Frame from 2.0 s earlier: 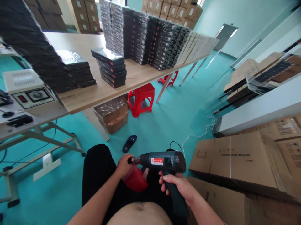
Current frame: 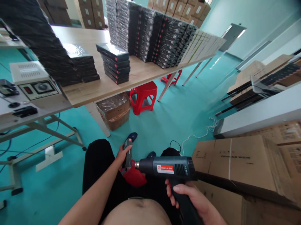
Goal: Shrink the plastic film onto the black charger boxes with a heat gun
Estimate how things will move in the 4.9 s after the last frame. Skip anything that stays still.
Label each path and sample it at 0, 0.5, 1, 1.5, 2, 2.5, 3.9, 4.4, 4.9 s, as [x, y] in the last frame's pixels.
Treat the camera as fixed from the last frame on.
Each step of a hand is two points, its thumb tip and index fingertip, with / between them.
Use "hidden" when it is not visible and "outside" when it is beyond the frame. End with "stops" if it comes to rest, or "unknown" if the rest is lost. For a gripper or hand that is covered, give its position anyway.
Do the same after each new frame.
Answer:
black charger box: hidden [129, 155] [125, 153] [129, 155] [125, 147] [127, 148] [128, 149] [130, 153] [132, 156]
heat gun: [172, 173] [161, 171] [159, 155] [157, 151] [156, 155] [167, 163] [165, 164] [176, 160] [171, 157]
right hand: [175, 187]/[167, 183] [162, 186]/[156, 182] [158, 164]/[154, 162] [156, 159]/[152, 157] [157, 166]/[153, 163] [165, 175]/[160, 171] [164, 176]/[159, 172] [173, 165]/[168, 162] [169, 162]/[163, 160]

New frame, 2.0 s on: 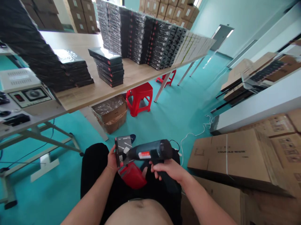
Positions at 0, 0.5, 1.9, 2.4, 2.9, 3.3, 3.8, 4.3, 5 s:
black charger box: [124, 150] [125, 151] [126, 152] [128, 156] [130, 158] [130, 155] [129, 158] [128, 159] [130, 156]
heat gun: [153, 156] [165, 163] [163, 164] [173, 159] [168, 157] [155, 166] [155, 153] [153, 153] [166, 150]
left hand: [118, 146]/[127, 146] [116, 145]/[127, 144] [119, 147]/[127, 147] [123, 148]/[131, 150] [127, 149]/[134, 152] stops
right hand: [155, 166]/[151, 164] [164, 174]/[158, 171] [162, 176]/[158, 173] [171, 164]/[166, 161] [167, 161]/[162, 160] [157, 178]/[152, 174] [154, 165]/[150, 162] [152, 165]/[148, 162] [160, 157]/[158, 154]

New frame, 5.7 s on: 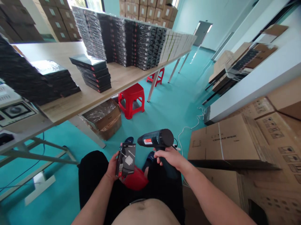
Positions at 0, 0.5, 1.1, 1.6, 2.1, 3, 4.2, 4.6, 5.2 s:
black charger box: [127, 159] [125, 156] [119, 154] [118, 153] [115, 155] [122, 151] [120, 154] [123, 158] [129, 164]
heat gun: [158, 144] [158, 160] [156, 158] [153, 156] [146, 160] [158, 155] [161, 162] [162, 160] [161, 154]
left hand: [121, 152]/[128, 154] [119, 151]/[126, 152] [114, 150]/[120, 150] [114, 150]/[120, 150] [115, 150]/[121, 150] [113, 149]/[120, 149] [117, 158]/[117, 154] unknown
right hand: [155, 154]/[153, 153] [161, 172]/[156, 169] [154, 169]/[150, 166] [152, 168]/[149, 167] [147, 173]/[143, 170] [156, 163]/[153, 162] [163, 174]/[158, 171] [162, 170]/[156, 168] [160, 161]/[156, 160]

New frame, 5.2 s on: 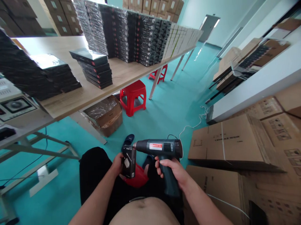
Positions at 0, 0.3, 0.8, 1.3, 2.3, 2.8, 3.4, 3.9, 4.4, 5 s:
black charger box: [129, 161] [126, 159] [123, 156] [122, 154] [125, 157] [124, 155] stops
heat gun: [162, 153] [158, 159] [153, 164] [159, 167] [164, 153] [149, 157] [149, 156] [156, 140] [158, 152] [160, 158]
left hand: [125, 156]/[126, 156] [123, 155]/[123, 155] [119, 153]/[120, 153] [118, 152]/[118, 152] [120, 149]/[131, 150] [121, 149]/[129, 151] [119, 149]/[125, 150] [119, 150]/[124, 151] [119, 149]/[124, 150] [117, 149]/[124, 147]
right hand: [161, 161]/[157, 159] [160, 171]/[156, 169] [157, 180]/[153, 176] [161, 181]/[156, 178] [164, 157]/[159, 156] [153, 169]/[148, 167] [151, 168]/[147, 166] [155, 149]/[152, 147] [158, 166]/[154, 164] [157, 173]/[153, 171]

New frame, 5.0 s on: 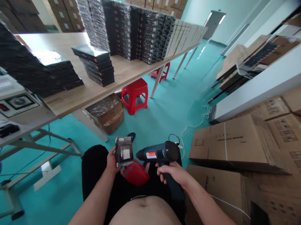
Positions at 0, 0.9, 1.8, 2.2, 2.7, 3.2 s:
black charger box: [124, 152] [118, 151] [121, 148] [120, 149] [121, 150] [124, 154]
heat gun: [160, 157] [147, 158] [163, 153] [167, 159] [162, 160] [161, 162]
left hand: [117, 147]/[124, 145] [114, 146]/[119, 148] [118, 151]/[119, 146] [117, 152]/[118, 148] [116, 153]/[117, 147] [121, 152]/[123, 150]
right hand: [158, 172]/[153, 169] [148, 169]/[145, 167] [162, 159]/[158, 158] [167, 169]/[162, 167] [162, 172]/[157, 169] [163, 172]/[157, 169]

